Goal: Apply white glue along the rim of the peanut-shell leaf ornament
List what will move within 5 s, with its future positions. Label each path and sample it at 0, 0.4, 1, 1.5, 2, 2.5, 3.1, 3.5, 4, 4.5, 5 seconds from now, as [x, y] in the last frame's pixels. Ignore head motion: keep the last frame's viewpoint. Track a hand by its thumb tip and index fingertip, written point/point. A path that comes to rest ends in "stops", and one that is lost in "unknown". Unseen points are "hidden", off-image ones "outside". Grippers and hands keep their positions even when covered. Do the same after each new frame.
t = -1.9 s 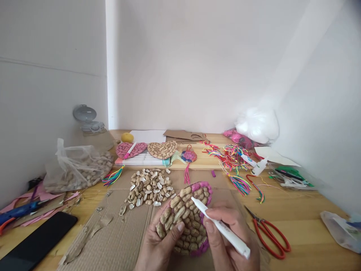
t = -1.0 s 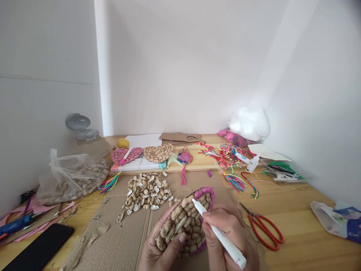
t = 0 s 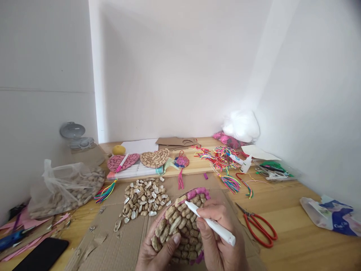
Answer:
white marker pen: [210, 222] [212, 219] [207, 219] [205, 217] [204, 215] [204, 205] [206, 204] [205, 204] [208, 198] [209, 193] [211, 189]
left hand: [176, 232]/[171, 207] [176, 231]/[171, 207] [175, 230]/[170, 206] [174, 229]/[168, 204] stops
right hand: [205, 221]/[199, 215] [205, 218]/[201, 215] [203, 219]/[197, 216] [201, 216]/[196, 215] [199, 214]/[194, 212] [200, 208]/[195, 207] [201, 206]/[197, 205] [201, 205]/[196, 204] [202, 198]/[199, 200] unknown

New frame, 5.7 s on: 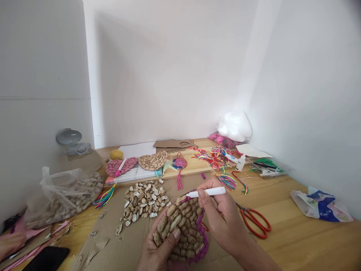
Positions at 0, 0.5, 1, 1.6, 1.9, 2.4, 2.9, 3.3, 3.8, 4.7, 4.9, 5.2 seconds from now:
peanut-shell ornament with pink rim: [182, 225] [181, 224] [175, 217] [173, 216] [173, 215] [174, 215] [169, 214] [156, 204] [165, 181] [166, 186] stops
white marker pen: hidden hidden [202, 196] [200, 202] [200, 199] [201, 198] [186, 186] [170, 177] [194, 165] [188, 170] [185, 176] [190, 171]
left hand: [176, 226]/[170, 207] [176, 226]/[169, 207] [176, 224]/[170, 206] [174, 223]/[169, 204] [173, 222]/[168, 206] [173, 222]/[167, 205] [166, 219]/[160, 203] [153, 206]/[144, 193] [162, 183]/[152, 173] [164, 189]/[158, 178] stops

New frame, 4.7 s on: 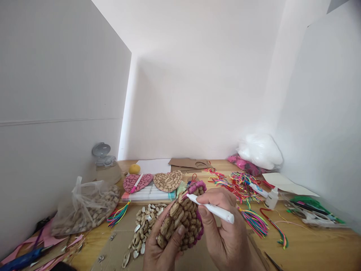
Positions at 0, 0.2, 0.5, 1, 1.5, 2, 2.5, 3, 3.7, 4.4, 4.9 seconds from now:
peanut-shell ornament with pink rim: [182, 218] [182, 217] [182, 218] [182, 218] [182, 218] [183, 220] [183, 220] [179, 215] [178, 210] stops
white marker pen: [210, 207] [206, 214] [212, 208] [209, 211] [212, 205] [209, 211] [206, 211] [216, 198] [222, 200] [221, 193] [220, 192]
left hand: [181, 223]/[173, 205] [181, 224]/[174, 205] [180, 224]/[173, 205] [183, 223]/[176, 204] [183, 223]/[173, 204] [183, 223]/[172, 203] [183, 222]/[173, 203] [183, 222]/[176, 204] [175, 223]/[181, 208] stops
right hand: [205, 207]/[200, 204] [202, 214]/[195, 211] [205, 209]/[199, 207] [205, 209]/[198, 208] [206, 206]/[200, 204] [204, 208]/[198, 207] [201, 209]/[195, 208] [210, 200]/[205, 196] [217, 199]/[211, 201] [218, 193]/[212, 193] [218, 192]/[212, 195]

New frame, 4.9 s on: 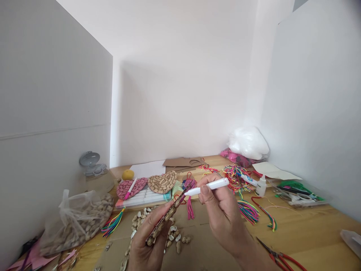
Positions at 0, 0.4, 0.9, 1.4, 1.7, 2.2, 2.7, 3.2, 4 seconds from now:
white marker pen: [206, 187] [206, 195] [206, 193] [204, 196] [203, 196] [204, 194] [205, 193] [205, 192] [199, 201]
right hand: [204, 186]/[199, 190] [202, 195]/[195, 198] [202, 194]/[197, 196] [200, 195]/[195, 199] [200, 195]/[194, 197] [200, 194]/[195, 196] [200, 193]/[195, 197] [199, 194]/[194, 196] [194, 200]/[189, 202]

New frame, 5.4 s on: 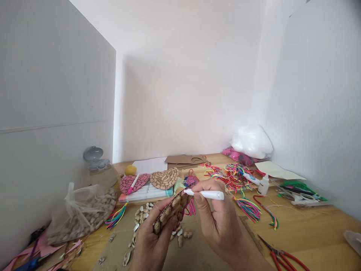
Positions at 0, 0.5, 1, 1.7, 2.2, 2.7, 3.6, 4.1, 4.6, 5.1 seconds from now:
peanut-shell ornament with pink rim: [172, 209] [171, 211] [170, 211] [172, 215] [171, 215] [173, 217] stops
white marker pen: [204, 193] [198, 204] [196, 202] [199, 196] [193, 200] [196, 196] [197, 195] [201, 190] stops
right hand: [199, 194]/[194, 195] [193, 202]/[187, 203] [192, 201]/[186, 203] [194, 196]/[189, 197] [192, 198]/[186, 199] [194, 194]/[189, 197] [194, 194]/[189, 197] [197, 190]/[192, 192] stops

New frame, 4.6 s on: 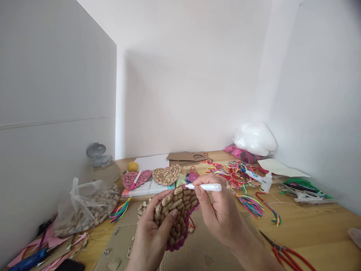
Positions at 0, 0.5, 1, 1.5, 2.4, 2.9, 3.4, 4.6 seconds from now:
white marker pen: [204, 187] [205, 186] [204, 190] [199, 197] [195, 208] [195, 207] [193, 210] [200, 203]
left hand: [178, 206]/[172, 194] [177, 206]/[171, 193] [175, 205]/[169, 191] [175, 205]/[167, 189] [175, 204]/[166, 184] [175, 205]/[169, 190] stops
right hand: [201, 186]/[196, 188] [202, 186]/[196, 188] [200, 188]/[194, 190] [194, 195]/[189, 196] [190, 202]/[185, 203] [189, 202]/[187, 206] [189, 202]/[186, 206] [194, 197]/[191, 200]

